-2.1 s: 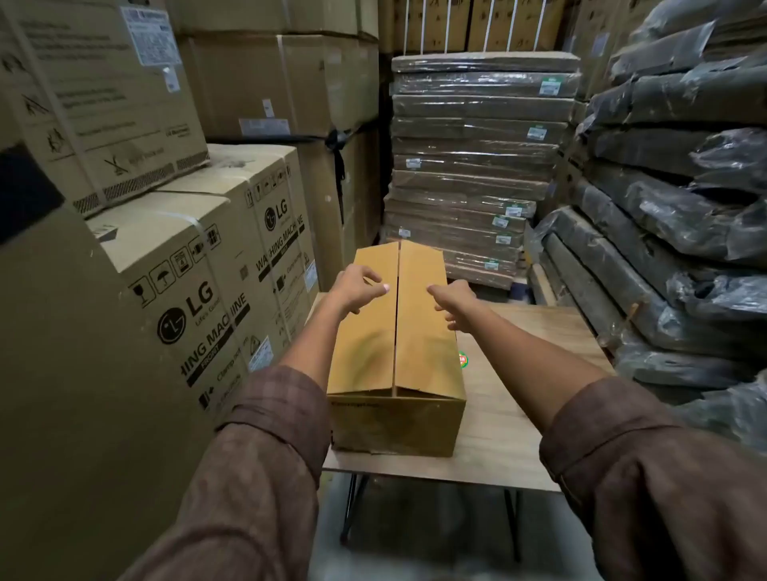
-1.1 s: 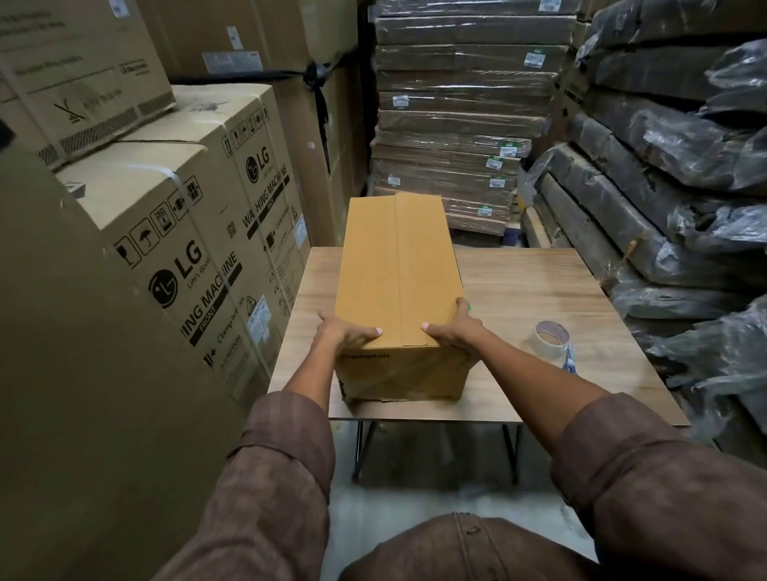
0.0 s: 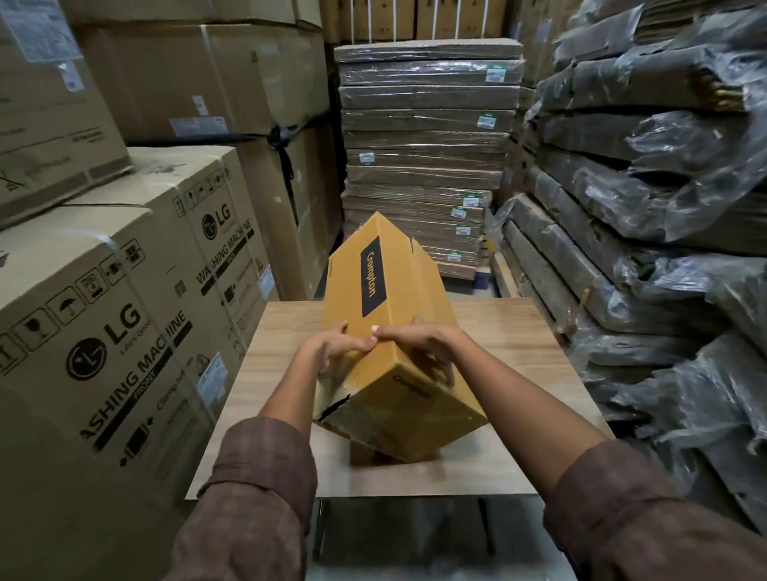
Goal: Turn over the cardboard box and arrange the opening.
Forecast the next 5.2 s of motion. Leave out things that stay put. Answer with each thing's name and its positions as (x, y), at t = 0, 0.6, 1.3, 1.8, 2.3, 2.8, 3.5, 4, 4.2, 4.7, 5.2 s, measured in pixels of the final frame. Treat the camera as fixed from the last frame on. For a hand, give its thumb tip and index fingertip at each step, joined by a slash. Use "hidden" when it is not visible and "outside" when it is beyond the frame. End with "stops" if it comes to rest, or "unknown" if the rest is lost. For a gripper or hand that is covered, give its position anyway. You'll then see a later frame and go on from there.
yellow Crompton cardboard box: (395, 335) (391, 331) (376, 340) (369, 337) (361, 339) (366, 342) (352, 344) stops
left hand: (383, 340)/(347, 323) (371, 352)/(332, 371) (358, 371)/(322, 386) (358, 366)/(339, 305) (351, 368)/(340, 321) (350, 369)/(341, 323) (345, 370)/(338, 324) (351, 369)/(339, 325) stops
right hand: (370, 330)/(417, 326) (405, 330)/(419, 341) (406, 325)/(428, 327) (402, 331)/(417, 318) (387, 337)/(405, 332) (425, 335)/(424, 331) (374, 392)/(411, 339) (352, 419)/(386, 344) (349, 414)/(385, 344) (348, 422)/(383, 345) (353, 428)/(384, 345)

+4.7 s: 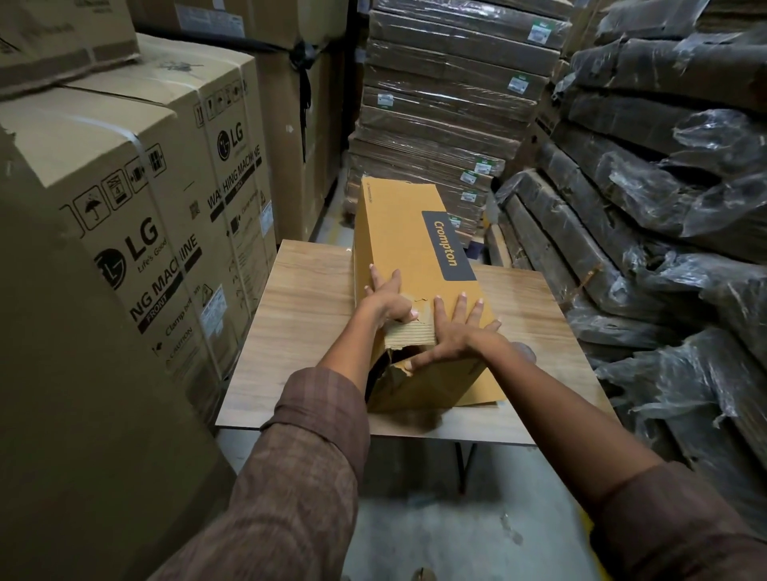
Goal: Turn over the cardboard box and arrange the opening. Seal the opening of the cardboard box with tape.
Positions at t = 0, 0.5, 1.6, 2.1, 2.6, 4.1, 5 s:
roll of clear tape: (524, 355) (524, 355) (524, 355) (517, 359) (518, 298) (402, 273) (405, 276)
left hand: (410, 318)/(394, 272) (412, 317)/(395, 272) (508, 278)/(479, 296) (495, 274)/(484, 289) (496, 276)/(485, 278) (421, 266)/(401, 249) (404, 263)/(396, 266)

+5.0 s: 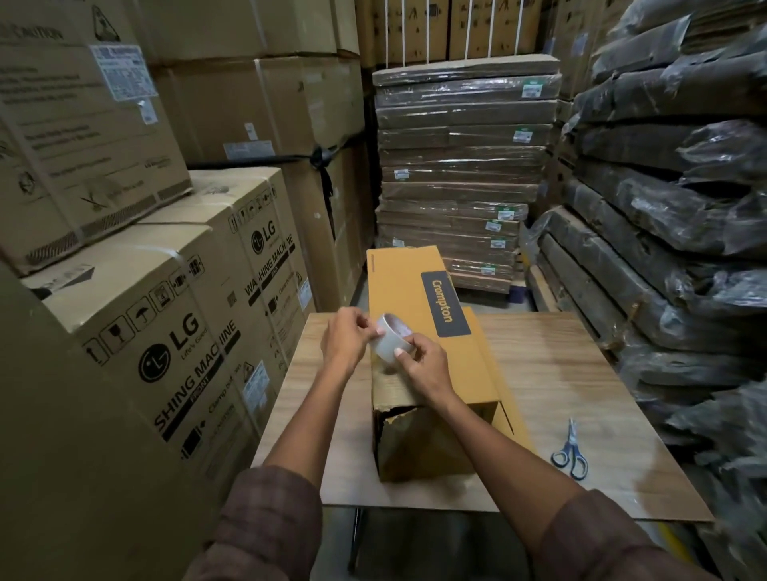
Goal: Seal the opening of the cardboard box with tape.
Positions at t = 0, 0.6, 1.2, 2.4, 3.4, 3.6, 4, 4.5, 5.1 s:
roll of clear tape: (393, 339) (389, 334) (410, 345) (417, 350) (457, 363) (448, 365) (461, 393) (462, 420) (454, 404)
left hand: (382, 329)/(374, 332) (369, 307)/(365, 313) (371, 303)/(369, 306) (369, 304)/(370, 340) (400, 321)/(398, 339) (389, 323)/(383, 342) (390, 339)/(381, 358) (383, 384)/(376, 391) (382, 389)/(379, 403)
right hand: (395, 351)/(397, 350) (383, 319)/(405, 339) (402, 339)/(414, 348) (403, 350)/(413, 355) (423, 358)/(435, 357) (424, 353)/(448, 361) (433, 372)/(459, 380) (433, 400)/(458, 400) (424, 386)/(442, 370)

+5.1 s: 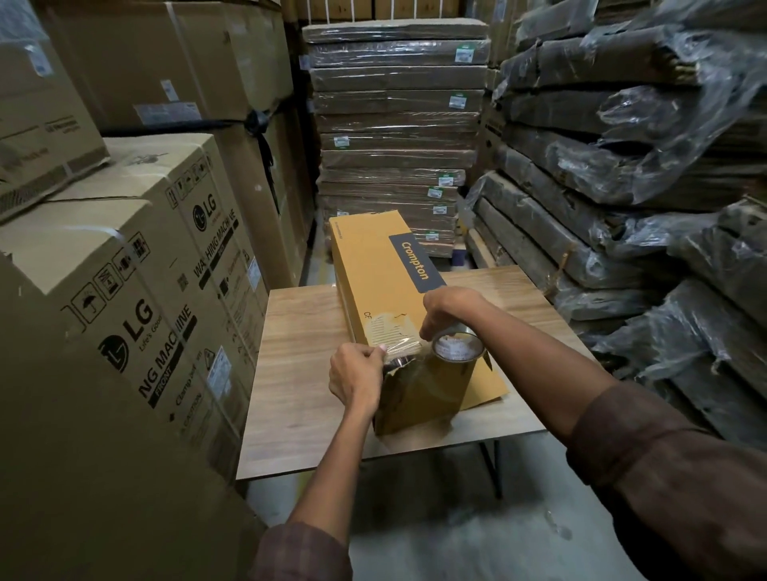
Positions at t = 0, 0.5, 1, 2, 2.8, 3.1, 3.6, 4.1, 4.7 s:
yellow Crompton cardboard box: (401, 317) (401, 317) (401, 317) (401, 317) (401, 317) (406, 301) (375, 309) (426, 345) (426, 345)
roll of clear tape: (458, 344) (481, 348) (590, 393) (564, 471) (567, 470) (576, 461) (565, 462) (555, 465) (560, 469)
left hand: (383, 344)/(381, 357) (398, 322)/(391, 339) (547, 318)/(530, 320) (536, 407)/(523, 401) (528, 317)/(518, 304) (459, 328)/(443, 291) (409, 329)/(399, 293) (537, 387)/(524, 394) (552, 450)/(556, 458)
right hand: (422, 336)/(435, 320) (445, 335)/(464, 324) (581, 374)/(587, 381) (556, 456)/(566, 465) (558, 455)/(570, 470) (562, 445)/(579, 457) (551, 447)/(565, 460) (545, 448)/(559, 463) (561, 452)/(562, 470)

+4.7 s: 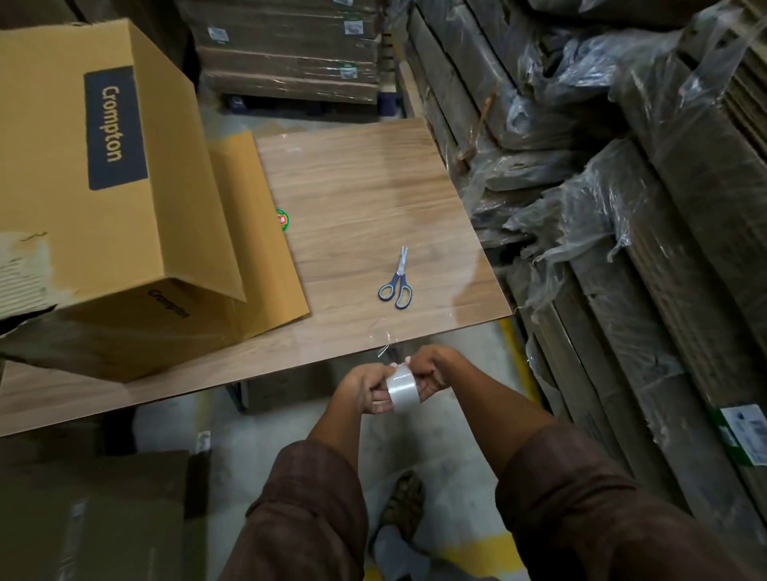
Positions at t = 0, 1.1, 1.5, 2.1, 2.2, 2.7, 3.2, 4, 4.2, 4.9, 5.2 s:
roll of clear tape: (403, 388) (401, 384) (402, 384) (399, 385) (398, 385) (401, 383) (403, 384) (401, 386) (402, 386) (392, 420) (390, 433)
blue-handled scissors: (398, 281) (406, 302) (418, 337) (435, 368) (436, 367) (431, 359) (424, 354) (422, 359) (421, 360) (436, 370) (418, 341)
left hand: (399, 367)/(399, 378) (400, 369)/(390, 371) (394, 369)/(385, 368) (392, 368)/(382, 364) (392, 370)/(381, 365) (395, 370)/(383, 366) (394, 371)/(384, 369) (395, 371)/(386, 371) (395, 371)/(386, 372) (390, 398)/(380, 395) (389, 410)/(378, 402)
right hand: (409, 368)/(406, 387) (404, 311)/(426, 299) (431, 359)/(422, 352) (453, 375)/(438, 370) (454, 374)/(439, 368) (448, 365)/(438, 359) (440, 354)/(430, 352) (443, 361)/(428, 363) (443, 363)/(427, 363) (453, 378)/(435, 376) (434, 359)/(411, 343)

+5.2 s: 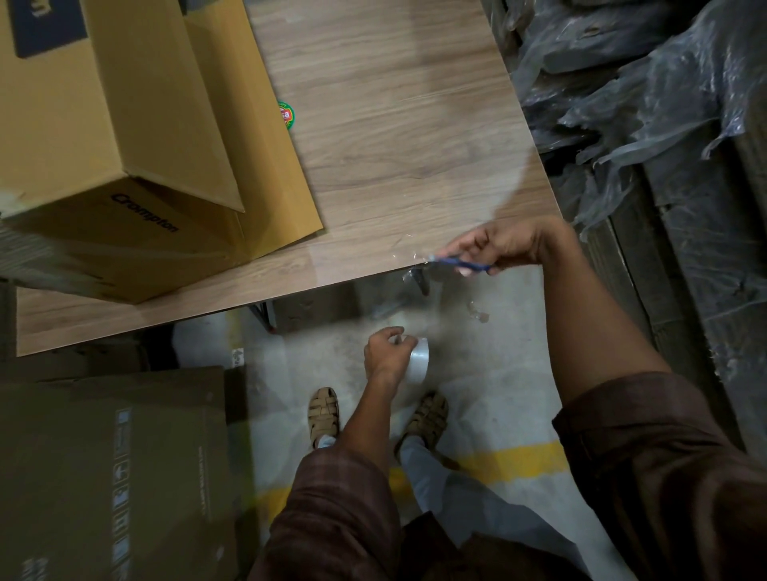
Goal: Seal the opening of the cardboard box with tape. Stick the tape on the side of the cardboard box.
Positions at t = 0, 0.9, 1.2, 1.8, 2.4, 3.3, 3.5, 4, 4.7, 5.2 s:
roll of clear tape: (415, 359) (408, 241) (382, 178) (391, 191) (370, 227) (370, 227) (370, 227) (370, 227) hidden hidden
blue-handled scissors: (449, 261) (449, 173) (449, 173) (449, 173) (449, 173) (449, 173) (449, 173) hidden hidden hidden
strip of clear tape: (417, 274) (417, 274) (416, 277) (400, 273) (362, 191) outside outside outside outside outside
left hand: (414, 336)/(402, 327) (406, 205)/(387, 196) (383, 208)/(351, 140) (378, 206)/(391, 190) (348, 104)/(382, 168) outside outside outside outside outside
right hand: (468, 281)/(441, 263) (446, 211)/(455, 241) (417, 269)/(437, 282) (398, 281)/(414, 283) (356, 183)/(371, 195) outside outside outside outside outside/(0, 212)

